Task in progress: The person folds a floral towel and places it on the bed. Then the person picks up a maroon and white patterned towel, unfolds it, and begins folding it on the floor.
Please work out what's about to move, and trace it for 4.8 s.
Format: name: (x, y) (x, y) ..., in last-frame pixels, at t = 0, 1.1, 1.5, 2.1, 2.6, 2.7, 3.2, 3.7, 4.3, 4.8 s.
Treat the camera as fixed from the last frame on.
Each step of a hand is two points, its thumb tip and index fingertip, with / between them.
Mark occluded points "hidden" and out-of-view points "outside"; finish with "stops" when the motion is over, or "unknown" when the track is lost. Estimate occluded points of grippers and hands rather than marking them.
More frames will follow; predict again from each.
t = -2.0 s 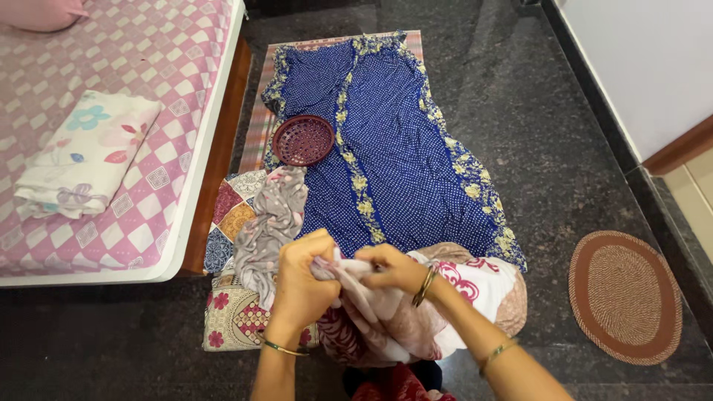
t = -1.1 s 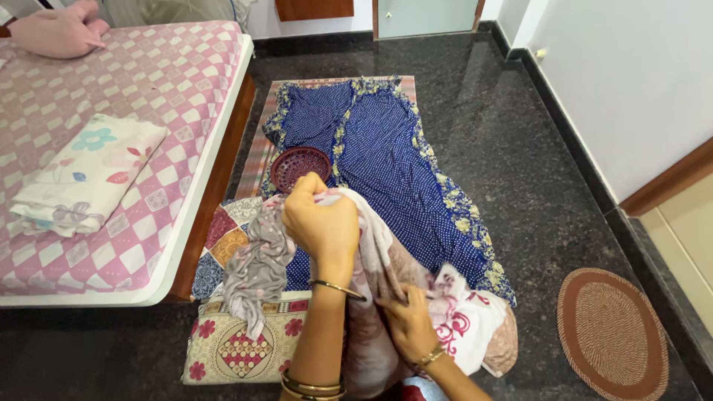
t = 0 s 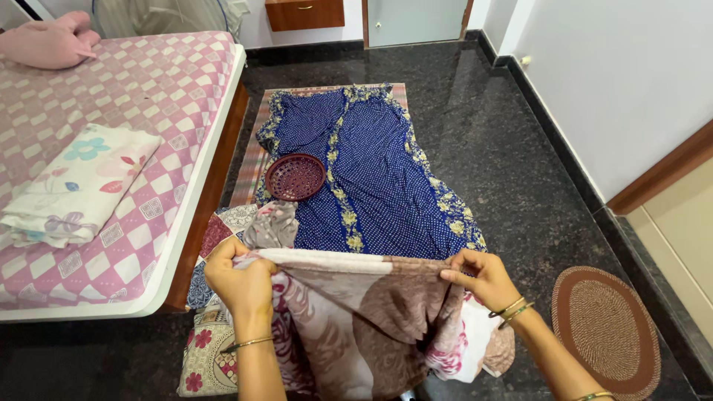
maroon, white and brown patterned towel: (373, 317) (365, 324) (368, 338) (381, 346) (389, 337) (389, 334) (400, 344) (401, 330) (411, 325) (411, 340)
left hand: (268, 261)/(245, 266) (276, 277)/(269, 255) (239, 275)/(238, 266) (358, 303)/(358, 272) (352, 284)/(341, 284) (347, 285)/(336, 284) (369, 286)/(361, 284) (324, 286)/(304, 283) (324, 290)/(300, 292) (360, 324)/(349, 315)
right hand: (445, 276)/(456, 276) (408, 254)/(411, 261) (426, 264)/(422, 267) (357, 282)/(359, 284) (387, 294)/(382, 287) (397, 289)/(398, 282) (401, 292)/(406, 285) (537, 323)/(537, 316) (521, 280)/(529, 279) (379, 303)/(365, 293)

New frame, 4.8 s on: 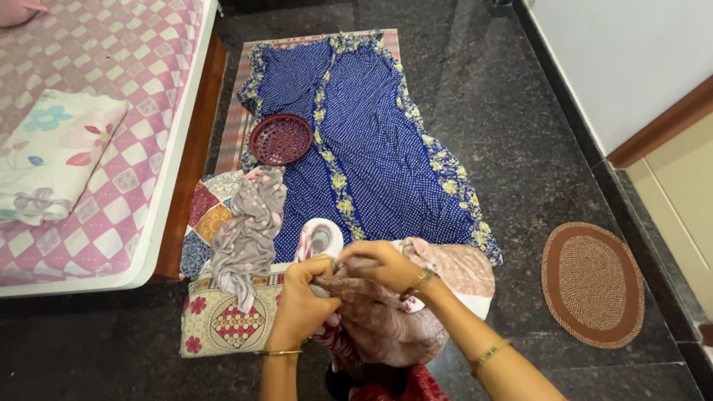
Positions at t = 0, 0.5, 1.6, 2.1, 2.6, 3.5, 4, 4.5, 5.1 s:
maroon, white and brown patterned towel: (392, 306) (377, 303) (372, 296) (366, 303) (364, 296) (368, 288) (364, 296) (354, 299) (382, 316)
left hand: (338, 295)/(325, 287) (320, 297)/(310, 291) (321, 281)/(305, 273) (298, 283)/(282, 280) (282, 263)/(259, 265) (287, 260)/(278, 222) (259, 271)/(241, 238) (256, 262)/(236, 244) (361, 270)/(339, 274)
right hand: (361, 270)/(346, 260) (372, 268)/(363, 265) (388, 308)/(376, 283) (412, 303)/(419, 288) (456, 250)/(470, 254) (403, 229)/(409, 237) (438, 263)/(439, 269) (400, 244)/(401, 250) (384, 270)/(378, 271)

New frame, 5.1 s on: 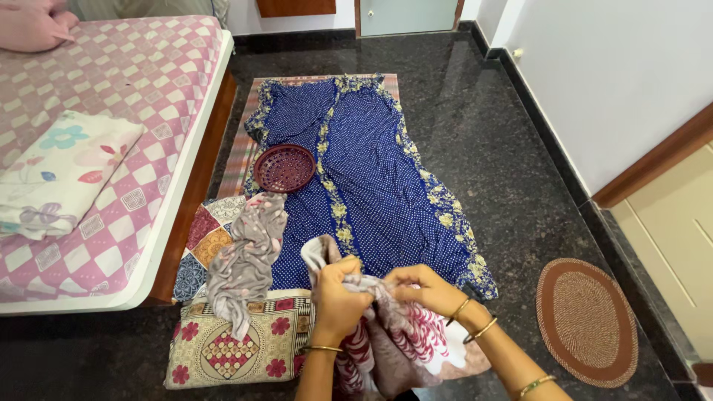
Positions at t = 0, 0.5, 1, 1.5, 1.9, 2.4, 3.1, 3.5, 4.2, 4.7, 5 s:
maroon, white and brown patterned towel: (390, 334) (403, 316) (394, 326) (416, 267) (411, 297) (439, 297) (391, 298) (408, 294) (423, 298) (413, 310) (412, 308)
left hand: (371, 288)/(350, 291) (357, 291)/(336, 291) (334, 284)/(308, 283) (295, 283)/(268, 289) (314, 268)/(294, 272) (381, 263)/(368, 268) (339, 267)/(316, 270) (338, 270)/(312, 273) (341, 278)/(315, 282) (323, 288)/(292, 289) (373, 326)/(352, 308)
right hand: (391, 290)/(384, 291) (440, 260)/(430, 251) (471, 296)/(470, 287) (544, 153)/(537, 157) (517, 291)/(519, 292) (387, 282)/(402, 272) (481, 310)/(482, 305) (533, 259)/(537, 259) (611, 233)/(617, 246) (500, 269)/(509, 260) (416, 287)/(409, 278)

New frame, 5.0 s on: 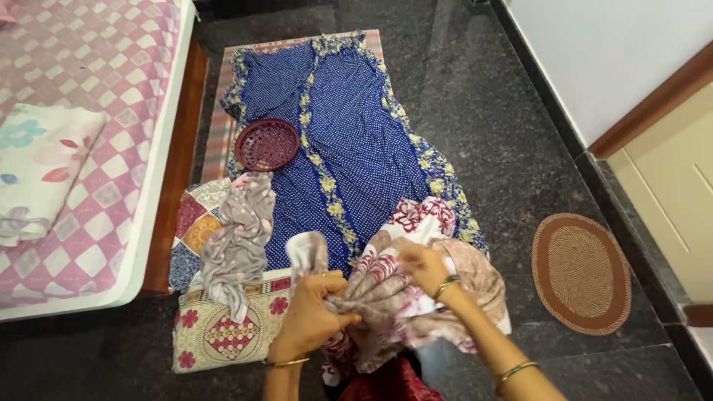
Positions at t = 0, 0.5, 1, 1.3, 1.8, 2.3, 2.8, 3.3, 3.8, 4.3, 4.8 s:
maroon, white and brown patterned towel: (401, 292) (410, 305) (402, 292) (394, 288) (390, 293) (385, 301) (374, 302) (355, 289) (387, 323) (383, 305) (344, 290)
left hand: (357, 317)/(334, 301) (358, 322)/(326, 306) (341, 280)/(311, 287) (346, 253)/(313, 262) (337, 256)/(309, 265) (306, 265)/(263, 280) (298, 264)/(258, 283) (255, 258)/(241, 253) (369, 272)/(356, 271) (345, 274)/(327, 273) (244, 269)/(216, 282)
right hand: (407, 267)/(401, 257) (375, 291)/(356, 287) (453, 211)/(445, 203) (447, 280)/(436, 273) (392, 310)/(397, 301) (471, 268)/(479, 270) (453, 269)/(459, 256) (434, 240)/(431, 249) (361, 274)/(359, 270) (375, 302)/(386, 263) (412, 303)/(401, 288)

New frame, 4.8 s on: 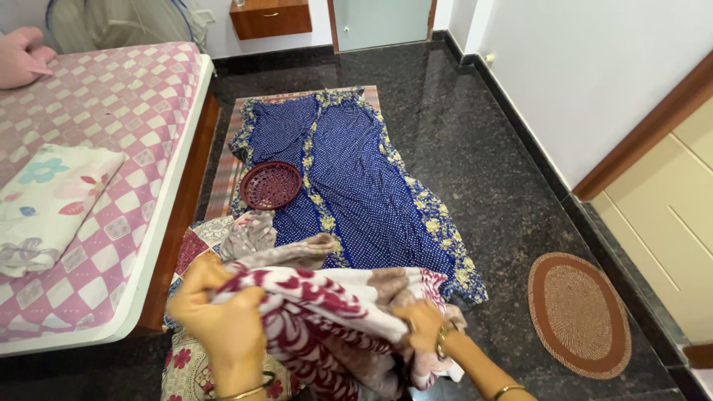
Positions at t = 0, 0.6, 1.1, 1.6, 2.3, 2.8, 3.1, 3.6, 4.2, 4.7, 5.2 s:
maroon, white and brown patterned towel: (340, 317) (323, 341) (320, 332) (370, 281) (360, 329) (357, 332) (357, 329) (361, 335) (368, 342) (356, 338) (355, 345)
left hand: (251, 289)/(226, 299) (258, 285)/(232, 296) (244, 295)/(214, 310) (227, 288)/(204, 307) (325, 280)/(305, 281) (299, 283)/(282, 292) (284, 286)/(262, 294) (280, 300)/(259, 305) (321, 328)/(303, 326) (311, 337)/(292, 332) (309, 333)/(289, 332)
right hand: (406, 336)/(395, 320) (333, 304)/(334, 289) (394, 297)/(393, 296) (490, 213)/(484, 209) (339, 309)/(357, 305) (421, 338)/(418, 326) (481, 338)/(486, 336) (523, 356)/(522, 339) (367, 322)/(364, 315) (356, 350)/(354, 333) (363, 334)/(362, 326)

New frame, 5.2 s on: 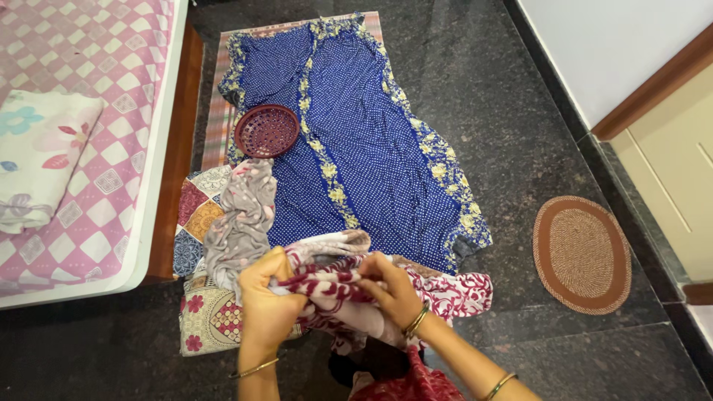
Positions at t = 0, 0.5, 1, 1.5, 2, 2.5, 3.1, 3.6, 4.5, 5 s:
maroon, white and brown patterned towel: (351, 295) (358, 292) (355, 293) (349, 289) (342, 284) (341, 263) (363, 298) (358, 286) (347, 281) (348, 283)
left hand: (300, 287)/(278, 288) (292, 289)/(267, 288) (290, 287)/(266, 285) (269, 279)/(244, 282) (255, 265)/(228, 272) (240, 252)/(218, 253) (345, 236)/(328, 228) (312, 254)/(299, 253) (308, 258)/(293, 258) (291, 263)/(273, 265)
right hand: (360, 282)/(359, 275) (401, 262)/(386, 259) (384, 299)/(360, 280) (401, 269)/(400, 264) (421, 250)/(424, 246) (415, 217)/(403, 215) (325, 233)/(331, 231) (373, 264)/(371, 262) (347, 284)/(348, 268) (396, 310)/(397, 300)

